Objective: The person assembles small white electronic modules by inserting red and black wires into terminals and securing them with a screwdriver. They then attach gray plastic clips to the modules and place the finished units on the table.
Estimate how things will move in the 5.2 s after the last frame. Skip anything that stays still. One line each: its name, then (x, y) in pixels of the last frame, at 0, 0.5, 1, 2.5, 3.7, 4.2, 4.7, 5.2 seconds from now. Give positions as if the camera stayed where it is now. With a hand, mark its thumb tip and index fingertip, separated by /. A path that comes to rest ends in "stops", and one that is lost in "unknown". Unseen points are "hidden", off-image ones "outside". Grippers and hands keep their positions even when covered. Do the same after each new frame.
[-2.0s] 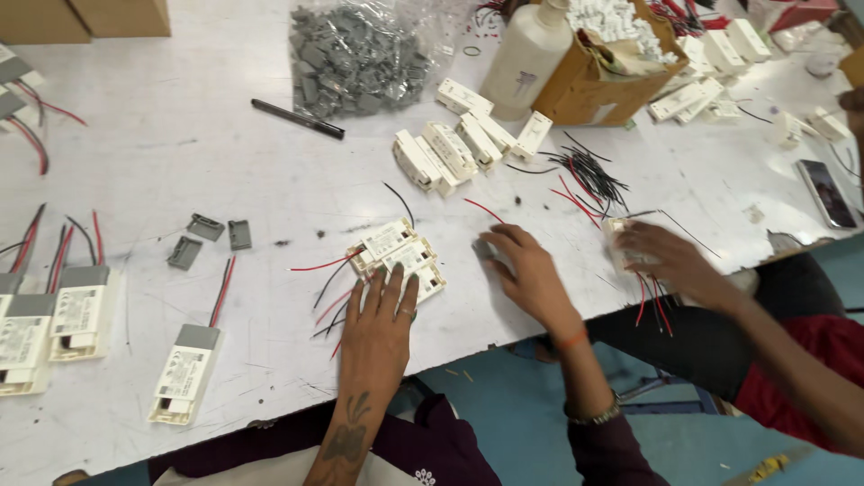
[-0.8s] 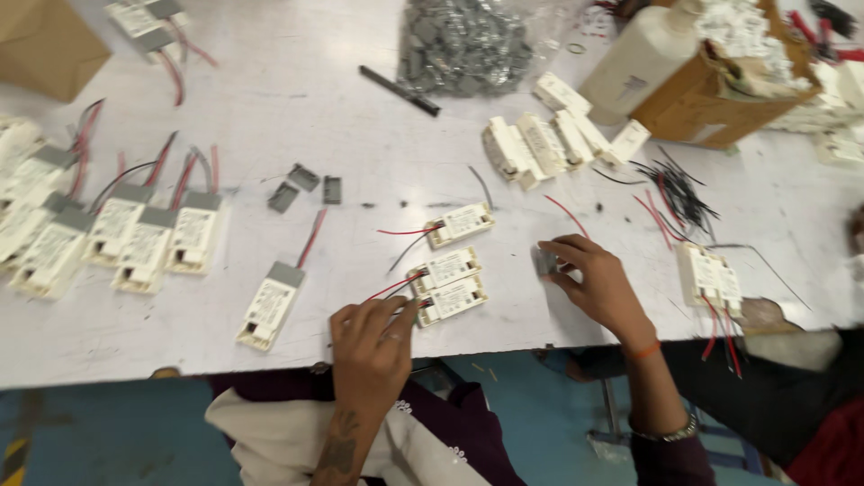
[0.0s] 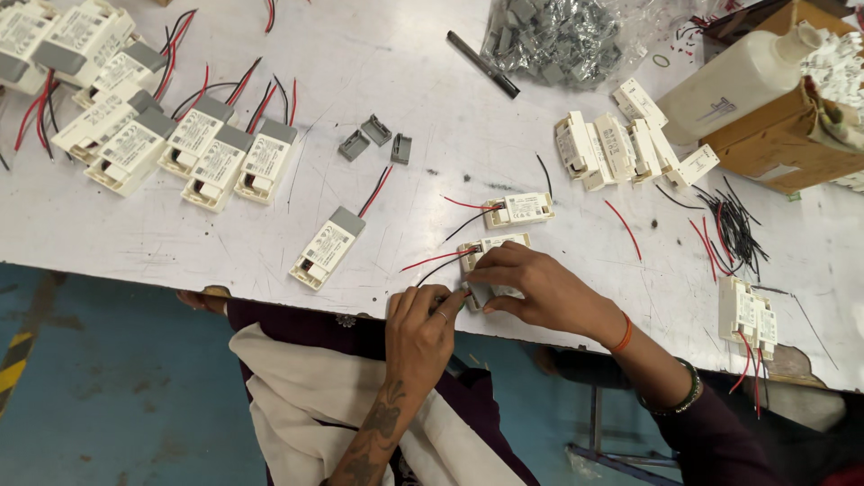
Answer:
white module with red and black wires: (486, 293) (481, 292) (481, 306) (368, 228) (360, 235) stops
white module with red and black wires: (491, 248) (491, 248) (491, 248) (491, 248) (490, 273) (488, 276) stops
gray plastic clip: (477, 296) (473, 293) (469, 310) hidden (344, 256) stops
gray plastic clip: (401, 149) (401, 149) (401, 149) (471, 140) (513, 270) (479, 277) stops
left hand: (451, 309)/(460, 292) (454, 309)/(462, 295) (452, 319)/(461, 303) (378, 259)/(360, 242) (450, 290)/(463, 274) (456, 285)/(462, 277) stops
right hand: (489, 313)/(467, 277) (488, 316)/(481, 286) (470, 331)/(467, 289) (464, 151)/(460, 131) (516, 292)/(504, 247) (487, 296)/(467, 269) (489, 294)/(471, 263) (485, 295)/(473, 271)

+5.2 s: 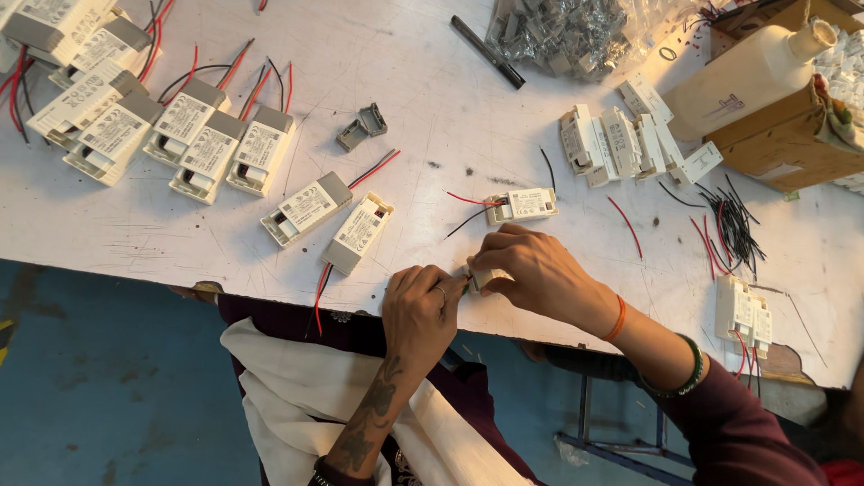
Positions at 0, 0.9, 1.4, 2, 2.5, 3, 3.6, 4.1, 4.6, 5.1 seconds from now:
white module with red and black wires: (483, 274) (487, 297) (486, 297) (435, 231) (434, 225) (438, 231) stops
white module with red and black wires: (520, 205) (520, 205) (520, 205) (520, 205) (520, 205) (520, 205) (528, 206) (525, 250) (517, 251) (512, 246)
gray plastic clip: (477, 278) (476, 304) (472, 308) (394, 236) stops
gray plastic clip: (351, 135) (351, 135) (351, 135) (351, 135) (467, 207) (561, 266) (560, 270) (534, 249) (511, 253) (497, 256)
left hand: (459, 283)/(461, 280) (460, 317)/(453, 270) (471, 313)/(470, 259) (411, 261)/(394, 232) (452, 261)/(450, 239) (479, 236)/(480, 218) (479, 209)/(485, 194) (489, 270)/(496, 252) (482, 270)/(493, 255) (484, 270)/(490, 259)
right hand: (484, 294)/(473, 269) (469, 315)/(465, 279) (461, 309)/(466, 275) (378, 135)/(358, 97) (553, 201)/(567, 170) (572, 287)/(563, 236) (552, 290)/(553, 254) (537, 272)/(520, 236) (522, 275)/(501, 248) (514, 274)/(499, 251)

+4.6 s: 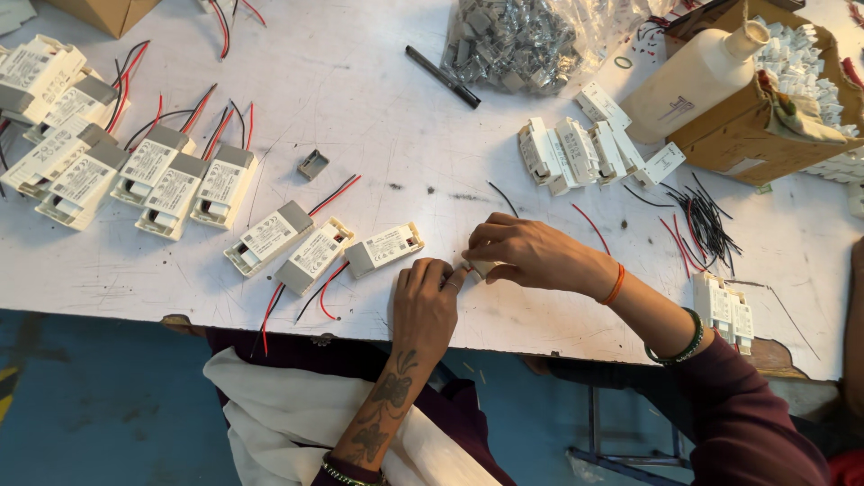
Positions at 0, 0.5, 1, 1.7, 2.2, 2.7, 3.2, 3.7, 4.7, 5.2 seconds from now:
white module with red and black wires: (383, 250) (383, 250) (383, 250) (383, 250) (385, 247) (364, 215) stops
white module with red and black wires: (481, 263) (473, 257) (469, 289) (454, 294) (409, 274) (416, 272) (368, 239) stops
white module with red and black wires: (738, 317) (738, 317) (738, 317) (738, 317) (738, 317) (738, 312) (475, 254) (458, 247) (459, 235) (458, 238)
white module with red and black wires: (713, 304) (713, 304) (713, 304) (713, 304) (713, 304) (706, 302) (449, 251) (424, 244) (426, 226) (425, 227)
gray plastic clip: (358, 259) (358, 259) (358, 259) (358, 259) (356, 260) (337, 232) stops
gray plastic clip: (477, 266) (463, 268) (464, 296) (452, 301) (383, 293) (373, 284) (363, 273) (351, 262) stops
left hand: (452, 284)/(461, 269) (453, 284)/(458, 273) (438, 306)/(446, 279) (447, 316)/(436, 269) (364, 297)/(353, 284) (419, 306)/(421, 284) (404, 279)/(409, 252) (485, 310)/(479, 277) (469, 286)/(470, 274) (466, 283)/(468, 279)
right hand: (489, 287)/(466, 261) (483, 286)/(467, 265) (462, 313)/(458, 274) (437, 316)/(441, 280) (556, 247)/(567, 226) (685, 311)/(763, 309) (436, 271)/(479, 231) (539, 244)/(530, 230) outside/(541, 1) (501, 12)/outside

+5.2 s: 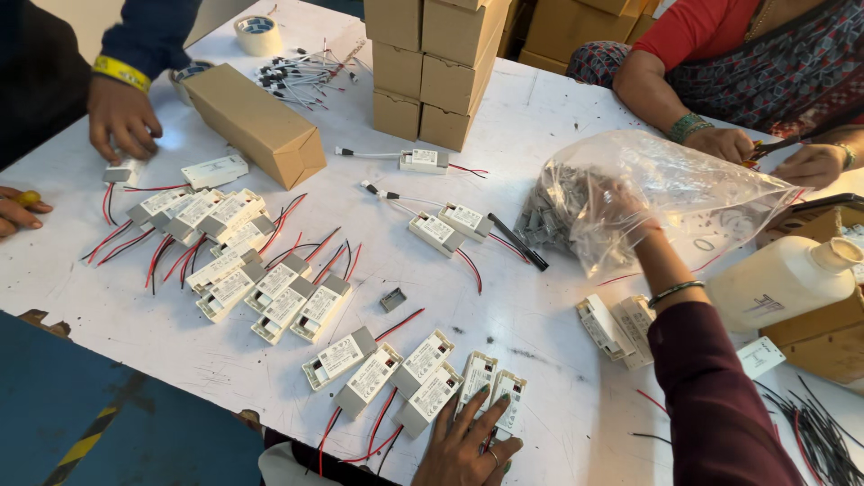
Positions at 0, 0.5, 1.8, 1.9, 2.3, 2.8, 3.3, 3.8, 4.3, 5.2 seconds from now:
white module with red and black wires: (506, 402) (507, 399) (501, 419) (501, 419) (499, 424) (518, 465) outside outside outside outside
white module with red and black wires: (475, 382) (477, 381) (473, 397) (473, 397) (471, 399) stops
gray plastic clip: hidden hidden (539, 393) (550, 401) (568, 466) (584, 475) outside outside outside outside
left hand: (510, 456)/(513, 450) (511, 456)/(517, 444) (459, 439)/(461, 412) (451, 442)/(455, 417) (504, 476)/(491, 426) outside/(510, 469) outside/(520, 484) outside outside outside
right hand: (573, 201)/(568, 163) (579, 165)/(587, 157) (561, 403)/(555, 390) (572, 412)/(567, 394) (583, 459)/(582, 449) (580, 475)/(574, 444) outside/(573, 443) outside/(484, 484) outside outside

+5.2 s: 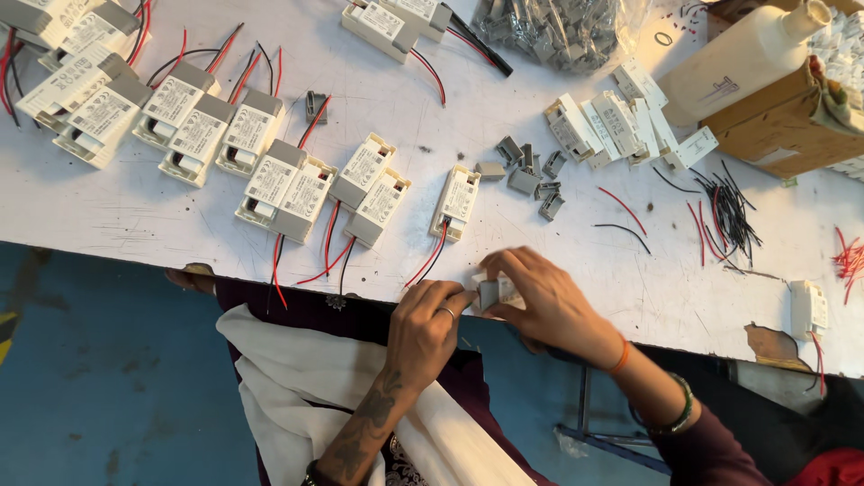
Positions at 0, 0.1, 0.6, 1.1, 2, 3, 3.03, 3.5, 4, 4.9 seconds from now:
white module with red and black wires: (502, 290) (496, 289) (491, 306) (473, 271) (333, 130) stops
white module with red and black wires: (456, 203) (456, 203) (456, 203) (456, 203) (474, 248) (475, 270) (474, 271) (459, 283) (460, 280) (459, 287)
gray plastic clip: (487, 294) (486, 295) (489, 315) (433, 260) (322, 149) stops
gray plastic clip: (524, 181) (524, 181) (524, 181) (524, 181) (524, 180) (524, 240) (520, 245) (456, 283) (452, 284) (464, 296)
left hand: (455, 308)/(471, 292) (455, 305)/(465, 290) (486, 334)/(488, 274) (461, 293)/(467, 257) (465, 247)/(445, 216) (430, 291)/(439, 273) (431, 291)/(439, 272) (436, 292)/(440, 283) (440, 293)/(439, 289) (438, 306)/(435, 278)
right hand: (480, 314)/(484, 273) (476, 316)/(484, 266) (478, 326)/(476, 293) (489, 256)/(475, 232) (527, 197)/(532, 172) (520, 262)/(518, 219) (517, 269)/(512, 227) (471, 302)/(442, 271) (467, 301)/(448, 276) (450, 315)/(446, 277)

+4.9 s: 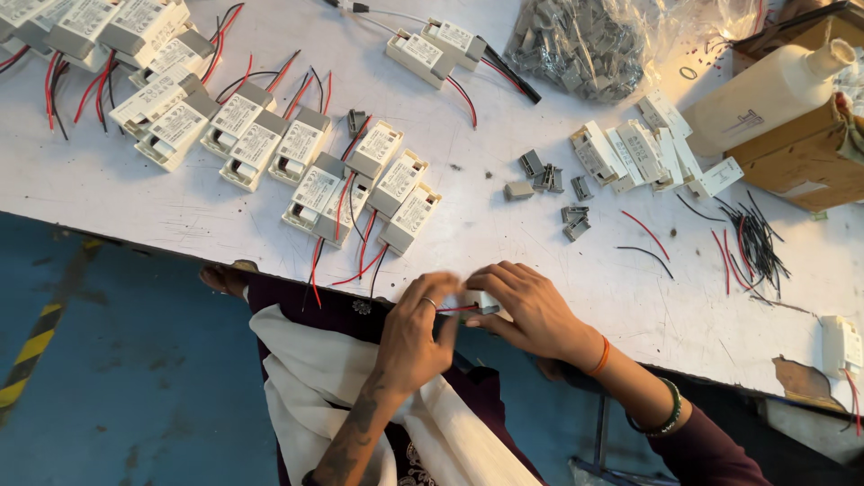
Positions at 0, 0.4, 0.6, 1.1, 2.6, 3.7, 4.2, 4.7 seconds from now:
white module with red and black wires: (482, 298) (481, 301) (479, 294) (482, 308) (411, 124) (414, 116) stops
white module with white connector cable: (420, 55) (420, 55) (420, 55) (420, 55) (544, 205) (531, 290) stops
white module with white connector cable: (454, 42) (454, 42) (454, 42) (454, 42) (564, 181) (559, 253) stops
gray plastic clip: (486, 308) (479, 309) (482, 300) hidden (387, 114) stops
gray plastic clip: (518, 190) (518, 190) (518, 190) (518, 190) (518, 190) (562, 263) (503, 328) (503, 326)
left hand: (460, 317)/(458, 289) (479, 325)/(481, 265) (478, 324)/(473, 257) (484, 331)/(484, 267) (444, 168)/(442, 123) (494, 311)/(495, 283) (487, 327)/(491, 305) (495, 329)/(496, 309)
right hand: (471, 326)/(468, 289) (467, 319)/(474, 293) (463, 316)/(474, 287) (477, 325)/(479, 300) (540, 225)/(558, 153) (562, 276)/(563, 257) (511, 347)/(508, 308) (517, 342)/(510, 317)

